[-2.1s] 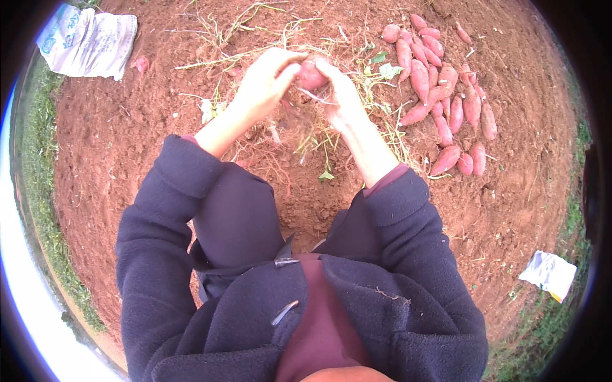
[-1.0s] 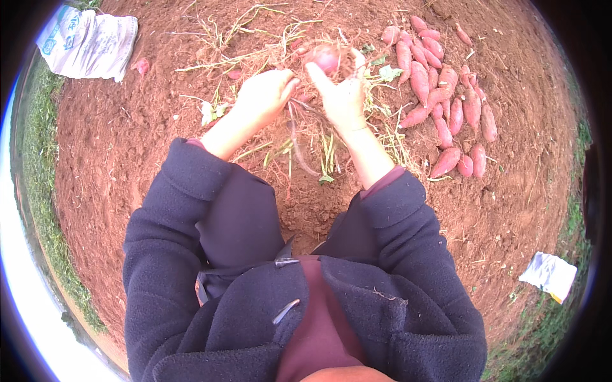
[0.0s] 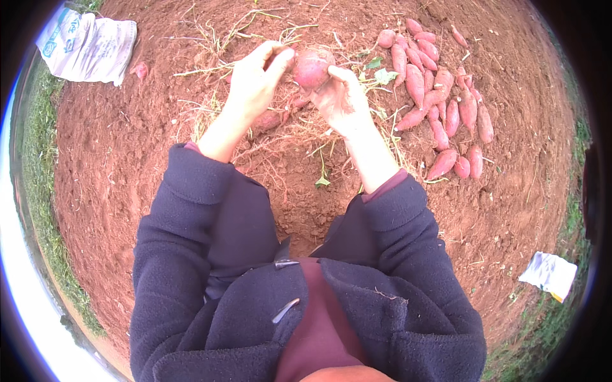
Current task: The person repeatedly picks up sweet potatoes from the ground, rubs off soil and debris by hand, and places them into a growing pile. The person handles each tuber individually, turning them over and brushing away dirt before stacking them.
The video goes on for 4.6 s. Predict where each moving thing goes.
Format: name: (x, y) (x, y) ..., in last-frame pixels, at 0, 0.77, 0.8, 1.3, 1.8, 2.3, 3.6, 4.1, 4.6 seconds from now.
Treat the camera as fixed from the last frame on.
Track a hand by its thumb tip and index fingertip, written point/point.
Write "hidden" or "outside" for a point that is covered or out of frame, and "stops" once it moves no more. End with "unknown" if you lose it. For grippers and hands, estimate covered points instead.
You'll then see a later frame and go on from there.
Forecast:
round sweet potato: (312, 70) (299, 70) (299, 70) (304, 70) (308, 77) (317, 77) (384, 50) hidden hidden
left hand: (289, 56)/(290, 56) (304, 62)/(289, 55) (303, 60)/(288, 56) (282, 46)/(286, 48) (290, 54)/(292, 53) (299, 59)/(298, 52) (259, 58)/(263, 52) (207, 88)/(199, 81) (212, 134)/(198, 123)
right hand: (331, 67)/(316, 54) (307, 77)/(309, 56) (304, 79)/(309, 56) (315, 79)/(314, 53) (318, 70)/(311, 55) (334, 63)/(313, 64) (398, 58)/(384, 53) (382, 56)/(366, 53) (371, 63)/(361, 60)

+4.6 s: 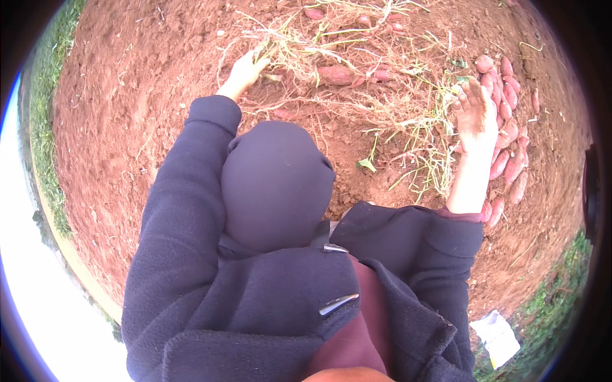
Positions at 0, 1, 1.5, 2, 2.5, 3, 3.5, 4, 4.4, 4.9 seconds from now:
small sweet potato with a tapered tail: hidden (216, 116) (205, 109) (272, 51) (379, 54) (378, 58) (378, 54) (392, 65) (386, 72) (380, 71)
left hand: (265, 62)/(252, 44) (219, 117)/(214, 112) (200, 91)/(208, 92) (254, 34)/(279, 31) (380, 40)/(377, 41) (397, 70)/(363, 48) (368, 35)/(364, 34) (382, 78)/(411, 50) (384, 91)/(403, 65) (388, 50)/(379, 51)
right hand: (486, 94)/(473, 81) (478, 89)/(467, 80) (474, 83)/(463, 74) (438, 72)/(425, 66) (390, 79)/(377, 86) (380, 86)/(379, 82) (393, 78)/(376, 81) (406, 74)/(394, 92) (402, 83)/(396, 87) (401, 86)/(396, 88)

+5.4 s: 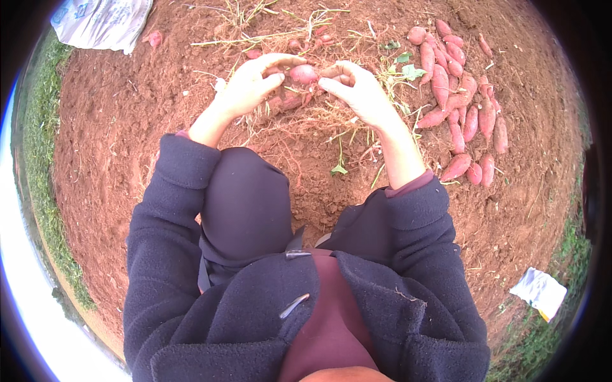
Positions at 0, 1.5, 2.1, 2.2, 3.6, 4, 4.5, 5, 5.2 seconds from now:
small sweet potato with a tapered tail: (304, 74) (311, 89) hidden hidden hidden hidden hidden hidden hidden
slender medium sweet potato: (251, 103) (251, 103) (251, 103) (251, 103) (251, 103) (251, 103) (242, 113) (247, 120) (250, 121)
left hand: (295, 81)/(300, 59) (292, 86)/(290, 101) (122, 151)/(114, 151) (135, 160)/(120, 155) (261, 106)/(253, 101) (260, 111)/(256, 107) (227, 112)/(236, 108) (250, 129)/(239, 116) (253, 123)/(238, 123)
right hand: (323, 81)/(323, 79) (322, 87)/(313, 100) (467, 67)/(450, 54) (458, 60)/(438, 45) (406, 64)/(410, 60) (398, 62)/(396, 60) (354, 64)/(349, 61) (347, 86)/(344, 81) (354, 93)/(352, 87)

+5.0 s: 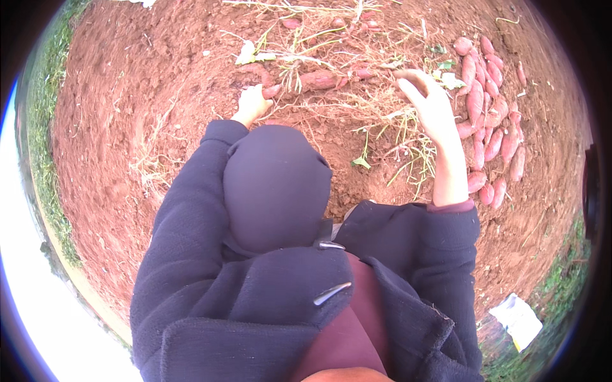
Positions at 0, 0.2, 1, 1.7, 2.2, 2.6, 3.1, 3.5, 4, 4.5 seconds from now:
slender medium sweet potato: (271, 92) (273, 93) (348, 22) (393, 33) (425, 45) (413, 43) (416, 46) (404, 40) hidden hidden
left hand: (271, 101)/(262, 86) (276, 96)/(259, 93) (359, 18)/(349, 5) (410, 8)/(403, 18) (401, 1)/(403, 7) (424, 18)/(412, 26) (404, 14)/(409, 24) (395, 27)/(391, 29) outside (320, 94)/(317, 74)
right hand: (401, 83)/(396, 76) (403, 91)/(400, 84) (365, 37)/(361, 39) (410, 46)/(389, 53) (440, 48)/(419, 70) (423, 45)/(399, 54) (430, 47)/(404, 56) (408, 45)/(393, 59) (491, 78)/(481, 67) (464, 59)/(464, 52)

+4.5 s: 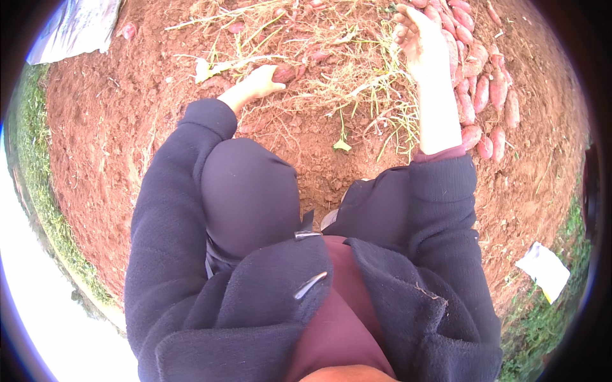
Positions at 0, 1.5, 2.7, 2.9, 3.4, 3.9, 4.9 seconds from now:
large long knobbly sweet potato: (282, 74) (220, 7) (343, 20) (347, 21) (338, 29) (353, 32) (363, 18)
left hand: (283, 88)/(277, 69) (205, 42)/(215, 33) outside outside outside outside outside
right hand: (413, 11)/(413, 2) (347, 13)/(336, 11) (333, 39)/(326, 26) (347, 33)/(323, 28) (356, 38)/(317, 41) (386, 25)/(328, 34) (403, 7)/(345, 7)

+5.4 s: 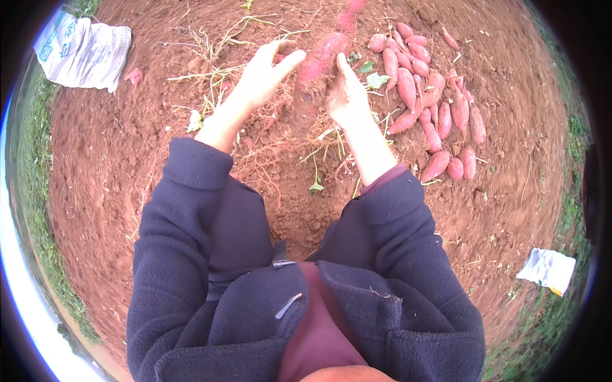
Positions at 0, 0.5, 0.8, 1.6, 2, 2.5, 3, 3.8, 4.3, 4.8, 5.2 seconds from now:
large long knobbly sweet potato: (324, 54) (338, 54) (339, 60) (338, 58) (349, 63) (349, 60) (357, 60) (351, 68) (373, 71) (416, 68) (416, 68)
left hand: (302, 58)/(292, 42) (324, 99)/(311, 53) (320, 79)/(310, 56) (304, 64)/(300, 65) (318, 84)/(303, 62) (300, 64)/(303, 68) (322, 83)/(325, 88) (303, 68)/(305, 59) (293, 71)/(284, 70) (292, 64)/(303, 70) (297, 47)/(287, 32)
right hand: (339, 55)/(326, 52) (338, 58)/(341, 50) (344, 57)/(346, 51) (362, 50)/(354, 45) (368, 53)/(359, 52) (378, 50)/(365, 46) (386, 49)/(373, 41) (379, 50)/(349, 49) (408, 65)/(392, 59) (305, 60)/(304, 43) (332, 60)/(326, 59)

